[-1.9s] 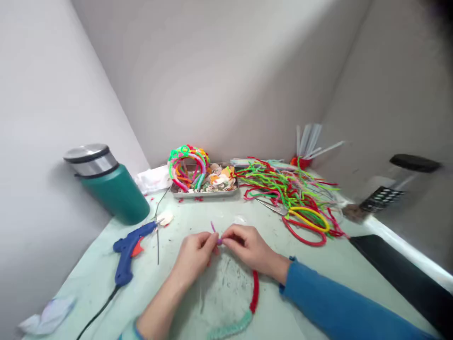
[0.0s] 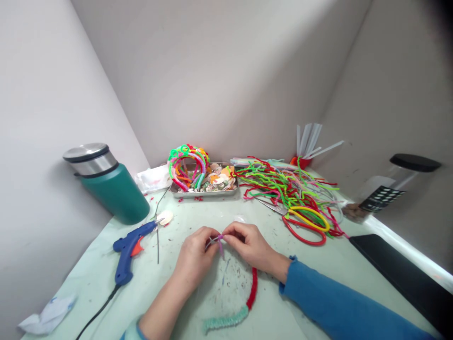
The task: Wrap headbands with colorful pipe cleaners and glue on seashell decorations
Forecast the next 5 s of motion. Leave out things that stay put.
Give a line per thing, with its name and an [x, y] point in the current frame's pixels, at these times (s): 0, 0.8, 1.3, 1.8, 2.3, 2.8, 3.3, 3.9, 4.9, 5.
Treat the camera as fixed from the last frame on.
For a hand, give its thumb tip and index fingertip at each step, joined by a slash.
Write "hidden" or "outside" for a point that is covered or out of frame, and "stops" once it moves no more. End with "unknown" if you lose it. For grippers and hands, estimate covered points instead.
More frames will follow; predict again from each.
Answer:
left hand: [216, 243]/[221, 240] [220, 237]/[222, 244] [220, 234]/[219, 252] [216, 235]/[223, 236] [217, 236]/[224, 232] [216, 237]/[224, 233] [217, 237]/[222, 238] [218, 240]/[221, 231] [223, 238]/[219, 246] [223, 238]/[219, 246]

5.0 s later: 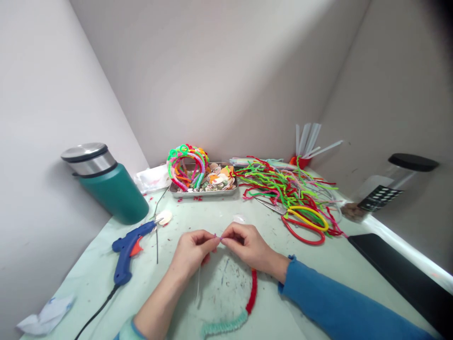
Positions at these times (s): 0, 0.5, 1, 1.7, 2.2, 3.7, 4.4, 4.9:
partly wrapped multicolor headband: [254, 276] [254, 275] [253, 272] [254, 273] [254, 275] [256, 278] [243, 251] [245, 250]
left hand: [222, 238]/[218, 246] [217, 232]/[216, 243] [215, 236]/[222, 233] [218, 235]/[218, 248] [221, 241]/[221, 251] [219, 241]/[218, 251] [211, 226]/[208, 234] [205, 224]/[206, 230]
right hand: [224, 240]/[223, 243] [225, 239]/[223, 241] [225, 235]/[225, 237] [225, 237]/[225, 240] [225, 238]/[224, 241] [224, 242]/[224, 246] [233, 219]/[224, 226] [230, 224]/[228, 225]

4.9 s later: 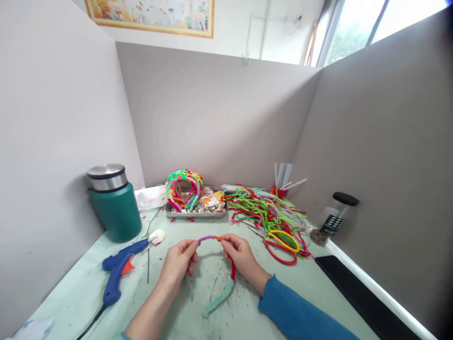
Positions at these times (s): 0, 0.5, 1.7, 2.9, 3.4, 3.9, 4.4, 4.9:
partly wrapped multicolor headband: [233, 265] [233, 252] [233, 257] hidden hidden [236, 271] stops
right hand: [221, 242]/[219, 243] [237, 232]/[228, 237] [231, 241]/[224, 241] [247, 199]/[249, 197] [260, 194]/[257, 195] [260, 197]/[261, 194] [262, 197]/[265, 196] [266, 194]/[265, 192]

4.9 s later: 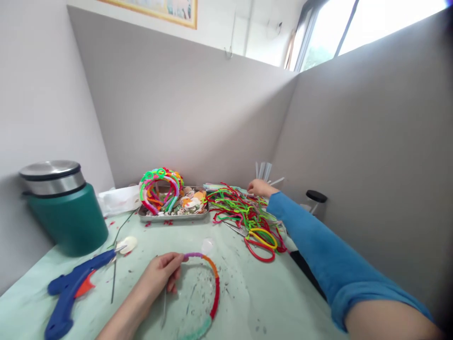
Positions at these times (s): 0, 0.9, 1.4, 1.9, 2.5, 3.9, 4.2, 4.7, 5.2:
partly wrapped multicolor headband: [217, 276] [216, 283] stops
pink pipe cleaner: hidden hidden hidden [223, 219] [217, 208] [202, 237] [200, 237] [193, 227] [195, 228]
left hand: [186, 254]/[185, 267] [187, 253]/[182, 275] [188, 255]/[184, 273] [187, 254]/[182, 277] [187, 258]/[187, 265] [184, 258]/[179, 261] [175, 256]/[176, 255] [172, 254]/[172, 259] [174, 254]/[173, 262]
right hand: [247, 193]/[247, 191] [236, 203]/[236, 205] [241, 192]/[241, 194] [236, 220]/[242, 221] [227, 206]/[230, 215] [223, 222]/[222, 228] [223, 222]/[223, 229] [226, 223]/[225, 222] [288, 249]/[285, 251]

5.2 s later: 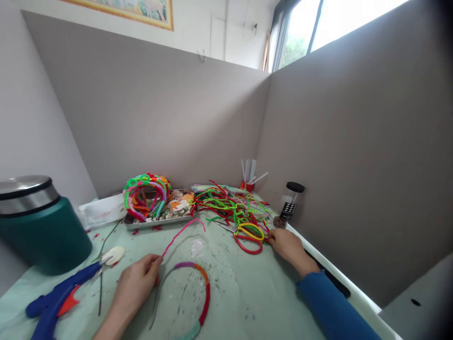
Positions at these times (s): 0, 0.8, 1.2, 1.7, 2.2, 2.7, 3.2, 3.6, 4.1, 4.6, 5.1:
pink pipe cleaner: [182, 230] [184, 237] [183, 237] [181, 235] [182, 221] [199, 234] [199, 235] [202, 256] [175, 296] [185, 290] [171, 302]
red and yellow handled scissors: [239, 233] [232, 237] [224, 235] [229, 230] [229, 230] [229, 230] [229, 230] [229, 230] [227, 231] [230, 231] [218, 239]
left hand: [160, 259]/[161, 267] [162, 262]/[162, 268] [162, 260]/[163, 268] [159, 257]/[161, 267] [162, 251]/[159, 262] [173, 255]/[170, 262] [168, 259]/[167, 263] [168, 253]/[165, 258] [153, 250]/[151, 254] [161, 257]/[160, 253] [163, 255]/[162, 259]
right hand: [272, 239]/[271, 242] [241, 246]/[241, 242] [240, 243]/[236, 242] [197, 232]/[195, 228] [187, 243]/[185, 224] [185, 242]/[181, 250] [179, 249]/[177, 251] [174, 256]/[168, 260] [232, 230]/[232, 229] [231, 230]/[227, 224] [217, 245]/[210, 231]

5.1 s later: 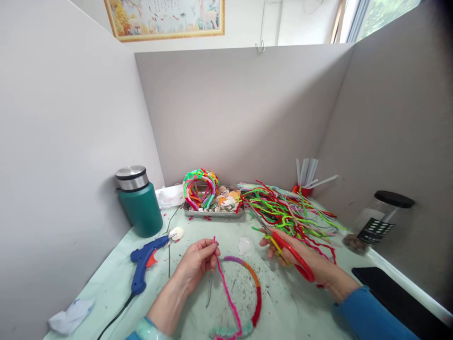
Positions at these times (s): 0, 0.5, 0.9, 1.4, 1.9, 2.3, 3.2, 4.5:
pink pipe cleaner: [226, 289] [211, 300] [207, 298] [190, 294] [200, 304] [197, 298] [197, 294] [208, 296]
red and yellow handled scissors: [277, 242] [240, 247] [256, 235] [305, 206] [256, 241] [245, 245] stops
light green pipe cleaner: [260, 230] [257, 234] [236, 239] [263, 228] [246, 237] hidden hidden hidden
left hand: [219, 244]/[217, 247] [231, 253]/[229, 261] [230, 250]/[226, 259] [222, 244]/[222, 253] [219, 245]/[219, 248] [215, 242]/[216, 249] [216, 242]/[216, 252] [217, 240]/[218, 242]
right hand: [275, 248]/[264, 232] [229, 251]/[229, 239] [245, 233]/[244, 222] [303, 196]/[288, 192] [248, 240]/[244, 226] [250, 250]/[240, 239] stops

